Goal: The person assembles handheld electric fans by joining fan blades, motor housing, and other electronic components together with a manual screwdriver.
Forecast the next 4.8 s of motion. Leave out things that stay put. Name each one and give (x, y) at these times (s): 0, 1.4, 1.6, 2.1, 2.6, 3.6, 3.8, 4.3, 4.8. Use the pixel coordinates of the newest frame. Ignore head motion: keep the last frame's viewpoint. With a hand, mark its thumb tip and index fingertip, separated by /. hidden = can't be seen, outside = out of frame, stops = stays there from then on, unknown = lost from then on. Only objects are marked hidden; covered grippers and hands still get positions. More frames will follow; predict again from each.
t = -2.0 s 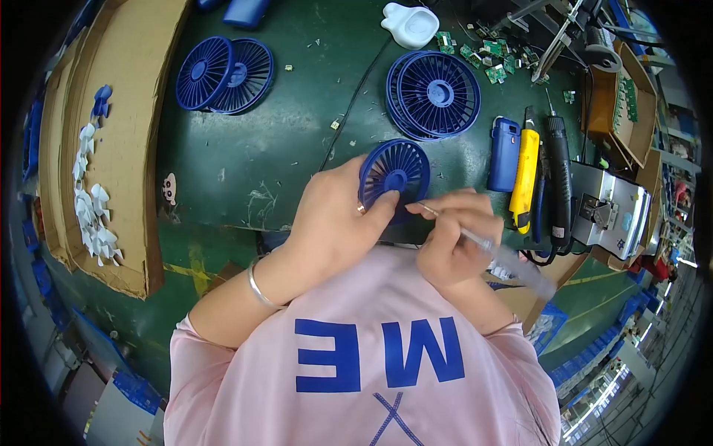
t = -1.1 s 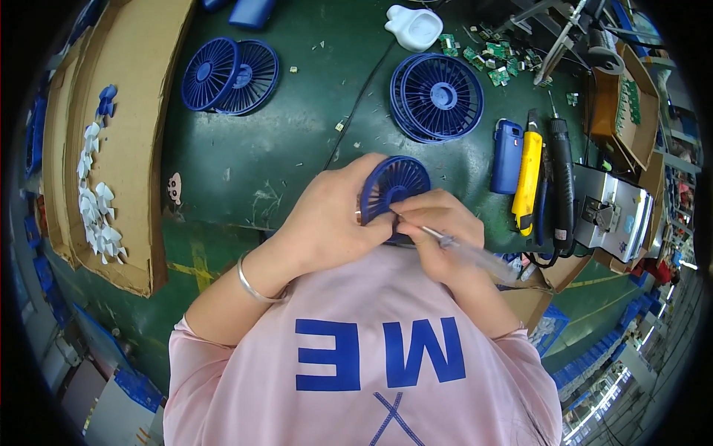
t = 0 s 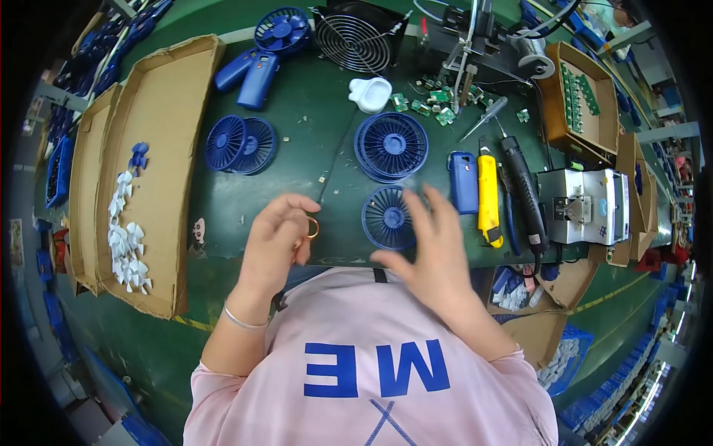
small copper-colored ring: (311, 227) (270, 311) hidden hidden hidden hidden hidden hidden hidden
stack of blue fan grilles: (391, 146) (375, 154) (363, 170) hidden hidden (346, 170) (309, 146) (313, 174) (287, 157)
pair of blue fan grilles: (241, 145) (241, 145) (241, 145) (241, 145) (241, 145) (241, 145) (254, 128) (255, 159) (226, 183)
left hand: (304, 220)/(311, 213) (258, 312)/(260, 312) (245, 325)/(245, 325) (274, 316)/(274, 314) (305, 347)/(310, 347) (202, 206)/(192, 189) (273, 139)/(222, 106) (266, 171)/(238, 127) (201, 156)/(228, 148)
right hand: (387, 250)/(411, 197) (364, 162)/(373, 132) (341, 187)/(362, 148) (303, 161)/(306, 121) (314, 162)/(312, 128) (338, 193)/(344, 153) (303, 173)/(310, 128) (305, 201)/(308, 152) (279, 199)/(274, 139)

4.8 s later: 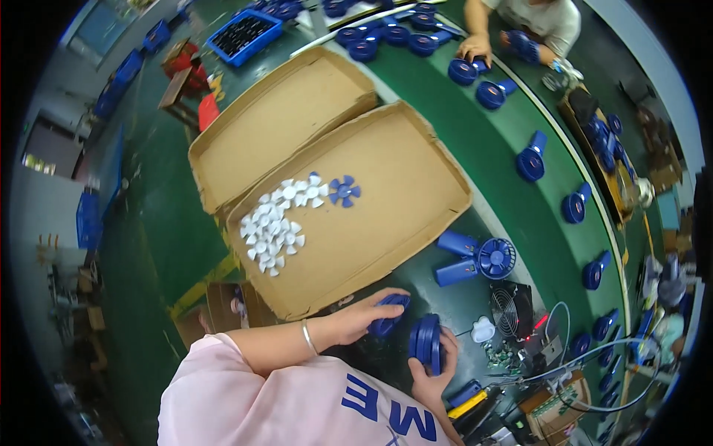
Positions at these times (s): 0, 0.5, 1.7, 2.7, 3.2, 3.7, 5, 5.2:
stack of blue fan grilles: (427, 343) (291, 357) (100, 225) (90, 344) (119, 402) outside outside outside
pair of blue fan grilles: (389, 316) (263, 334) hidden hidden hidden hidden hidden hidden
left hand: (398, 309)/(407, 297) (248, 350)/(269, 327) (89, 236)/(94, 227) (82, 346)/(87, 345) (113, 403)/(116, 405) outside outside outside
right hand: (406, 360)/(432, 338) (283, 362)/(295, 345) (112, 232)/(121, 229) (93, 330)/(97, 340) (119, 396)/(128, 400) outside outside outside

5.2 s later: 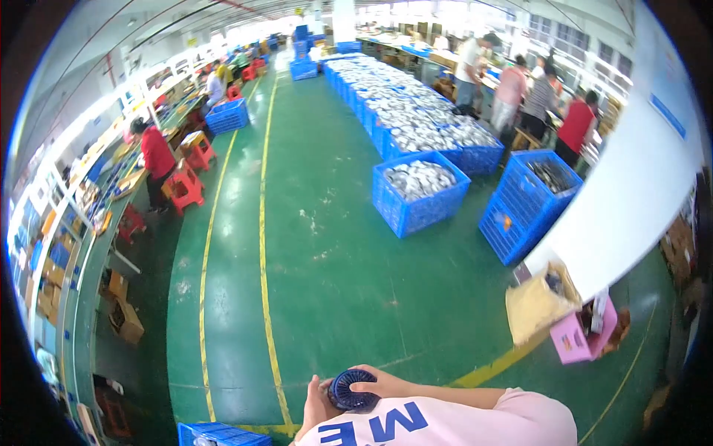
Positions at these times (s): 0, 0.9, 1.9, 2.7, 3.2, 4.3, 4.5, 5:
stack of blue fan grilles: (352, 390) (318, 182) (283, 104) (267, 80) (280, 71) (278, 61) stops
left hand: (313, 378)/(337, 379) (318, 176)/(314, 181) (281, 101)/(281, 100) (267, 77)/(265, 78) (278, 69)/(280, 68) (276, 58)/(278, 59) stops
right hand: (351, 386)/(348, 373) (315, 181)/(321, 181) (285, 105)/(284, 109) (269, 79)/(267, 83) (282, 71)/(281, 75) (279, 62)/(279, 64) (275, 57)/(275, 60) (273, 57)/(275, 58)

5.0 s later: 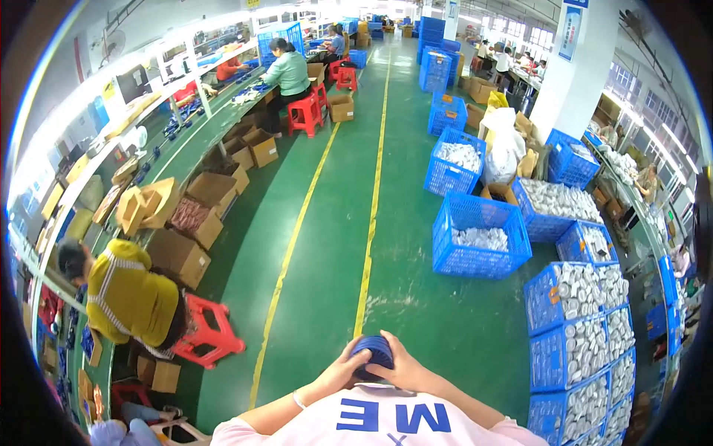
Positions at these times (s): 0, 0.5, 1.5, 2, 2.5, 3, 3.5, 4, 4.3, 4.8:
stack of blue fan grilles: (371, 357) (397, 206) (392, 106) (370, 77) (383, 68) (367, 58) (351, 54) (329, 52) (318, 54) (314, 55)
left hand: (364, 351)/(363, 339) (398, 205)/(390, 202) (393, 102)/(390, 107) (365, 77)/(367, 80) (382, 66)/(381, 69) (364, 58)/(362, 63) (347, 54)/(346, 58) (323, 54)/(322, 57) (311, 54)/(308, 56) (284, 62)/(283, 64)
right hand: (368, 369)/(384, 333) (396, 213)/(404, 206) (392, 113)/(397, 113) (371, 81)/(370, 82) (383, 69)/(387, 71) (367, 58)/(365, 61) (350, 53)/(351, 56) (328, 51)/(329, 53) (316, 53)/(321, 53) (312, 57)/(314, 53)

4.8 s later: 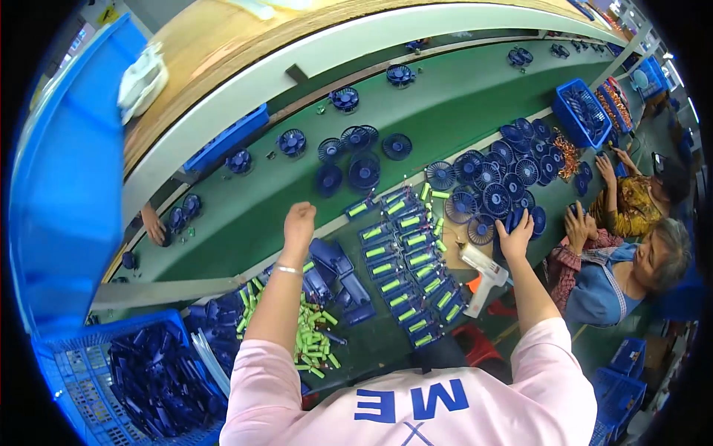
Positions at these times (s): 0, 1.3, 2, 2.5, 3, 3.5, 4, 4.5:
stack of blue fan grilles: (516, 221) (535, 215) (535, 215) (535, 215) hidden hidden hidden hidden
bunch of blue fan grilles: (350, 161) (332, 189) (333, 334) outside outside outside outside outside
blue round fan grille: (397, 146) (397, 146) (397, 146) (397, 146) (397, 146) (280, 182) outside hidden
left hand: (313, 207)/(308, 205) (345, 201)/(327, 186) (345, 347)/(336, 329) outside/(379, 424) outside/(364, 431) (358, 442)/(361, 423) outside outside
right hand: (499, 223)/(528, 209) (323, 176)/(324, 157) (355, 317)/(341, 303) (400, 420)/(375, 411) (310, 164)/(314, 160) (287, 181)/(289, 165) outside outside

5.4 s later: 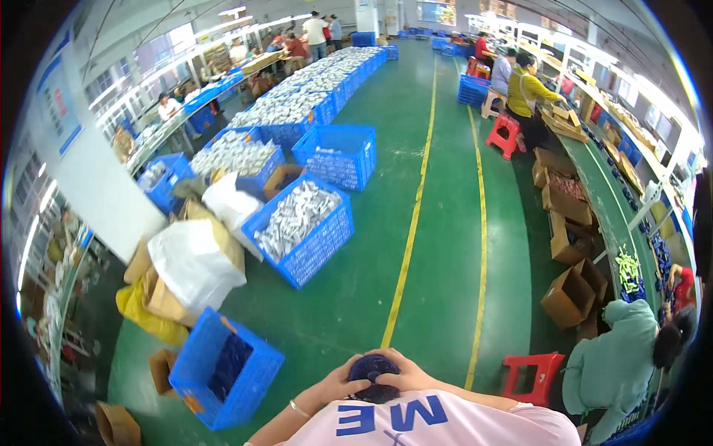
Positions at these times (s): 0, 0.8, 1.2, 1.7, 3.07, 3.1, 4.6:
bunch of blue fan grilles: (373, 378) (392, 163) (410, 117) (419, 87) (413, 57) (413, 57) (415, 40)
left hand: (370, 384)/(371, 362) (371, 155)/(385, 164) (405, 111)/(408, 120) (411, 87)/(417, 90) (413, 58)/(412, 61) (413, 57)/(412, 60) (415, 39)/(416, 42)
right hand: (378, 381)/(369, 356) (397, 155)/(388, 153) (412, 110)/(410, 109) (420, 80)/(416, 83) (415, 53)/(413, 57) (414, 52)/(413, 57) (416, 39)/(416, 41)

